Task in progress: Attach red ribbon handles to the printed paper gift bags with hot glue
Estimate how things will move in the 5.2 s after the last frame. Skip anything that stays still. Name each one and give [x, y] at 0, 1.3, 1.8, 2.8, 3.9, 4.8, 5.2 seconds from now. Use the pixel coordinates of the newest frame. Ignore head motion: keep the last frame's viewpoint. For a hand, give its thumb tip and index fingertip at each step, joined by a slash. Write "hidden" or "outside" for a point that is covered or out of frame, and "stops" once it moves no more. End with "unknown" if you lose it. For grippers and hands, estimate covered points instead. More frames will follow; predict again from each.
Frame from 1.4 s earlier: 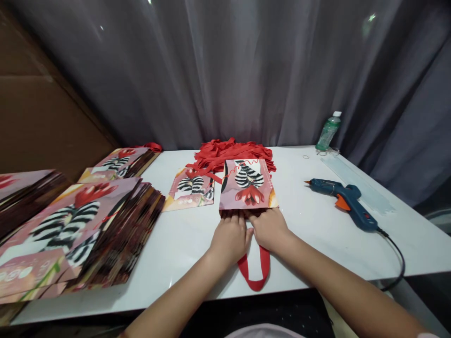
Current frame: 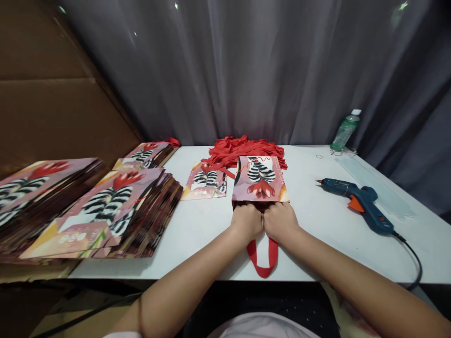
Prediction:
left hand: [262, 216]/[255, 219] [262, 215]/[249, 215] [263, 215]/[251, 207] [266, 217]/[254, 205] [255, 215]/[244, 204] [256, 213]/[243, 208] [258, 210]/[246, 205]
right hand: [267, 215]/[267, 218] [270, 214]/[270, 215] [262, 214]/[261, 207] unknown

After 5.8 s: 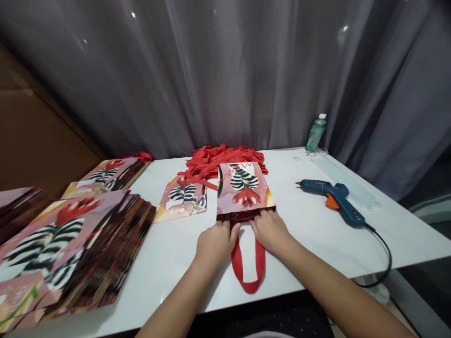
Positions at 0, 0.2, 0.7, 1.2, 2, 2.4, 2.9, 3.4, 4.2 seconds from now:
left hand: [236, 224]/[229, 219] [236, 225]/[231, 222] [239, 224]/[235, 226] [240, 223]/[237, 224] [246, 226]/[241, 225] [250, 226]/[245, 221] [249, 227]/[245, 220] [249, 229]/[245, 222] [248, 227]/[242, 218]
right hand: [251, 220]/[254, 220] [249, 221]/[250, 220] [247, 224]/[251, 223] [247, 229]/[249, 220] [249, 224]/[250, 223] stops

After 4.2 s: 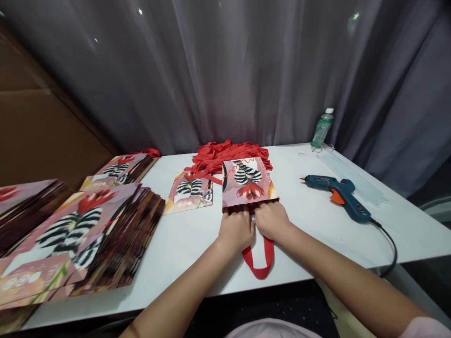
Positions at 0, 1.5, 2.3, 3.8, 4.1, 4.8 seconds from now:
printed paper gift bag with red ribbon handle: [249, 185] [248, 188] [244, 187] [245, 194] [245, 194] [250, 201]
left hand: [252, 220]/[246, 212] [246, 218]/[236, 226] [237, 214]/[243, 210] unknown
right hand: [255, 215]/[256, 214] [262, 217]/[262, 217] [253, 215]/[250, 210] [257, 221]/[251, 215] stops

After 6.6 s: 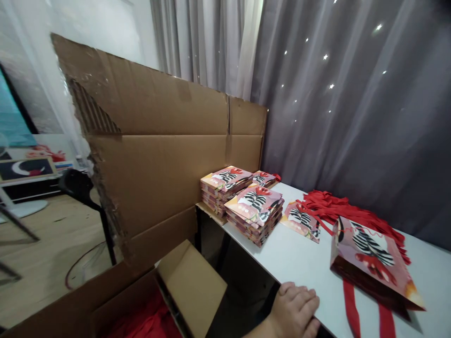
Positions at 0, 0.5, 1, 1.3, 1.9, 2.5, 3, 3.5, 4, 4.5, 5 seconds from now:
printed paper gift bag with red ribbon handle: [371, 261] [371, 261] [371, 261] [372, 252] [373, 265] [378, 262] [378, 259] [378, 257] [374, 244] [378, 245] [378, 244]
left hand: [321, 323]/[321, 300] [316, 315]/[320, 295] [353, 321]/[357, 309] [367, 293]/[363, 279] [368, 301]/[352, 285] [264, 326]/outside [238, 288]/[232, 282] outside [363, 279]/[360, 277] [363, 278]/[363, 270] [367, 279]/[360, 273]

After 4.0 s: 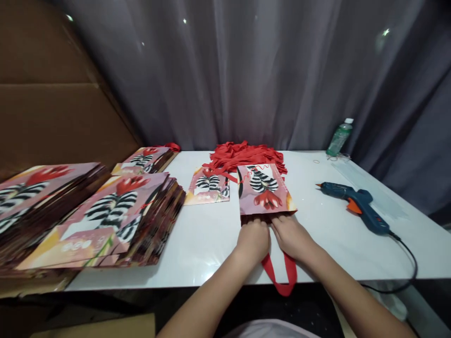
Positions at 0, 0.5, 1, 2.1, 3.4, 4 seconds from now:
right hand: [273, 224]/[267, 215] [273, 221]/[267, 217] [272, 222]/[268, 218] [281, 225]/[281, 228] [270, 223]/[265, 217] [274, 220]/[269, 214]

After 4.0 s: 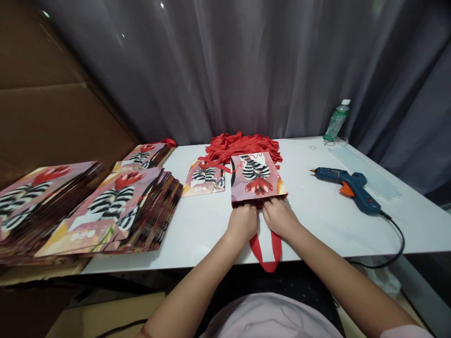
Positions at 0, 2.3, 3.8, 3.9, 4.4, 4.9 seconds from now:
left hand: [253, 212]/[253, 209] [260, 236]/[262, 233] [254, 216]/[254, 216] [254, 215]/[254, 216] [254, 219]/[252, 216] [253, 219]/[251, 212]
right hand: [265, 207]/[262, 202] [261, 214]/[258, 206] [262, 213]/[261, 213] [262, 212]/[262, 213] [258, 217]/[260, 214] [259, 212]/[260, 209]

